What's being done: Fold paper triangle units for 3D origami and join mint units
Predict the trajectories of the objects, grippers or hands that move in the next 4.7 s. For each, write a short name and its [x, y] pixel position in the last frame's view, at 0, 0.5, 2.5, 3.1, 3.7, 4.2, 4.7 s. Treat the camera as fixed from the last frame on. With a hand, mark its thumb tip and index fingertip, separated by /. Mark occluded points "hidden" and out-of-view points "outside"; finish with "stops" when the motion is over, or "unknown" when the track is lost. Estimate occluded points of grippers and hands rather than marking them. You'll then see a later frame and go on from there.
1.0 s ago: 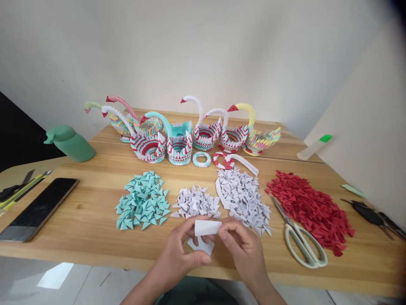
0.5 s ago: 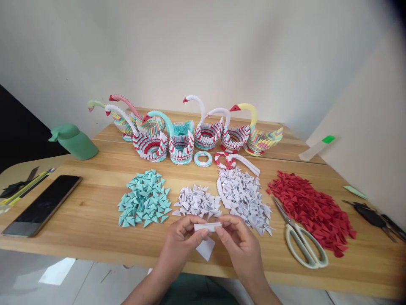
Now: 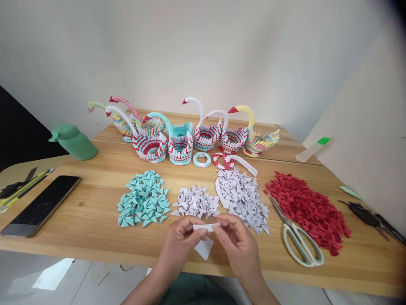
white paper piece for a triangle unit: [206, 228] [206, 227] [204, 231] [207, 242] [206, 241] [209, 238] [211, 233]
left hand: [208, 229]/[204, 229] [208, 230]/[206, 240] [206, 231]/[200, 238] [208, 238]/[203, 244] [206, 234]/[203, 242] [206, 236]/[204, 246] [209, 232]/[204, 241]

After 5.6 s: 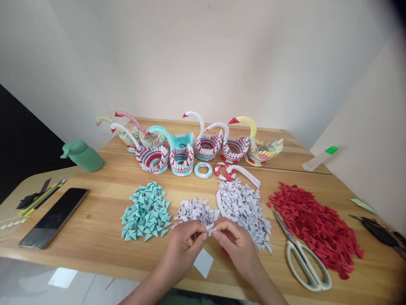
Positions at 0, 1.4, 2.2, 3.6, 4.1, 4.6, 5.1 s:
white paper piece for a triangle unit: [211, 229] [212, 236] [215, 241] [216, 245] [212, 239] [211, 232] [211, 234]
left hand: [206, 233]/[205, 244] [212, 242]/[211, 252] [213, 245]/[212, 257] [214, 243]/[211, 245] [211, 235]/[210, 230] [208, 233]/[207, 247] [210, 236]/[206, 257]
right hand: [214, 230]/[214, 238] [217, 234]/[214, 237] [216, 238]/[213, 236] [225, 240]/[218, 243] [222, 243]/[213, 247] [223, 238]/[213, 239] [220, 236]/[223, 245]

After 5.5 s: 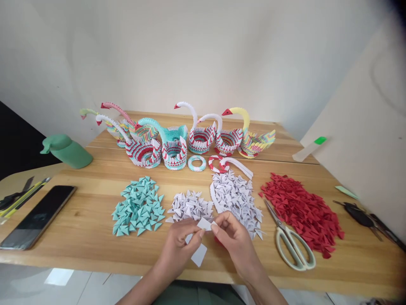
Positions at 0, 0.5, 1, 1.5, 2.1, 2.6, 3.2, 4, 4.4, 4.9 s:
white paper piece for a triangle unit: [204, 225] [203, 221] [203, 222] [203, 223] [206, 225] [206, 221] [213, 233] stops
left hand: [204, 228]/[202, 245] [205, 222]/[201, 237] [204, 224]/[200, 240] [206, 226]/[201, 242] [209, 228]/[204, 244] [211, 227]/[205, 238] [214, 230]/[210, 237] [210, 225]/[207, 235] stops
right hand: [213, 223]/[217, 228] [212, 230]/[211, 223] [214, 226]/[211, 226] [214, 225]/[215, 235] [215, 224]/[218, 233] [215, 227]/[214, 219] [216, 227]/[217, 233] [219, 235]/[210, 234] [225, 227]/[213, 221] [214, 225]/[217, 235]

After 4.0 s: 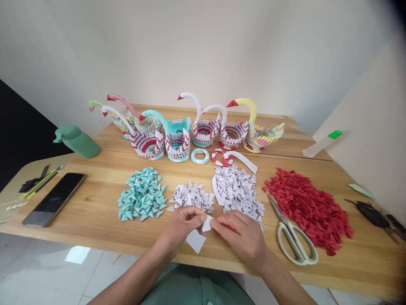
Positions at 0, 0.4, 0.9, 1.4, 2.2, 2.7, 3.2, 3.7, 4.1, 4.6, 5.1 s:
white paper piece for a triangle unit: [207, 224] [210, 220] [209, 222] [209, 214] [205, 234] [205, 250] [204, 232] [197, 232] [192, 231] [193, 227] [193, 217]
left hand: [209, 214]/[206, 224] [209, 214]/[205, 220] [207, 216]/[206, 222] [206, 215]/[201, 221] [203, 238]/[199, 243] [206, 252]/[201, 257] [202, 230]/[200, 242] [195, 230]/[194, 240] [189, 233]/[190, 239] [189, 228]/[190, 240] [187, 218]/[189, 230]
right hand: [219, 224]/[210, 223] [224, 216]/[212, 211] [214, 214]/[216, 224] [221, 208]/[219, 217] [207, 242]/[212, 251] [209, 247]/[213, 252] [206, 227]/[214, 238] [199, 227]/[209, 236] [193, 227]/[201, 236] [190, 225]/[195, 230] [196, 221]/[196, 225]

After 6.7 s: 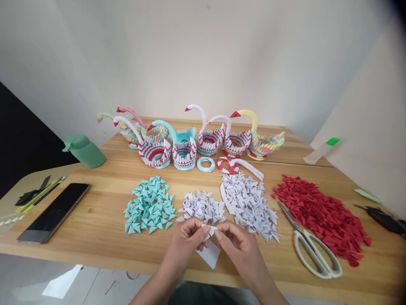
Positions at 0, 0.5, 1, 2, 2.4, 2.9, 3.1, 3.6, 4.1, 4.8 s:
white paper piece for a triangle unit: [210, 232] [210, 232] [210, 233] [212, 228] [217, 234] [218, 236] [217, 233] [212, 239] [216, 244] [217, 240]
left hand: [211, 224]/[206, 238] [211, 224]/[205, 238] [213, 227]/[207, 240] [212, 222]/[206, 234] [217, 226]/[213, 239] [220, 229]/[213, 242] [221, 230]/[213, 241] [214, 231]/[207, 246] [221, 239]/[212, 250] [222, 234]/[215, 245]
right hand: [216, 229]/[215, 240] [215, 230]/[217, 244] [215, 225]/[219, 241] [240, 248]/[235, 259] [226, 229]/[220, 239] [224, 233]/[221, 243] [221, 231]/[221, 241] [230, 243]/[222, 243] [231, 247]/[220, 248] [232, 244]/[222, 246]

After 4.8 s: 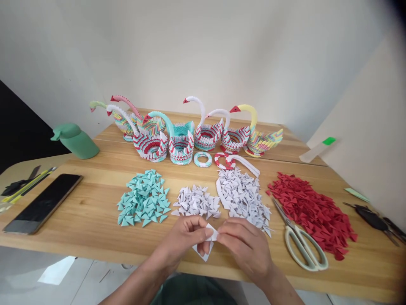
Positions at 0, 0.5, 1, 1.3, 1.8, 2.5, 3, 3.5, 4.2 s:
left hand: [216, 227]/[209, 238] [209, 231]/[208, 243] [211, 231]/[209, 242] [210, 228]/[208, 243] [205, 235]/[203, 247] [208, 237]/[204, 249] [214, 239]/[207, 251] [210, 237]/[203, 246] [209, 231]/[204, 242]
right hand: [225, 237]/[216, 239] [221, 230]/[218, 236] [218, 229]/[217, 229] [217, 227]/[212, 222] [211, 228]/[214, 240] [209, 230]/[211, 245] [213, 230]/[219, 247] [212, 230]/[218, 245] [212, 222]/[220, 237]

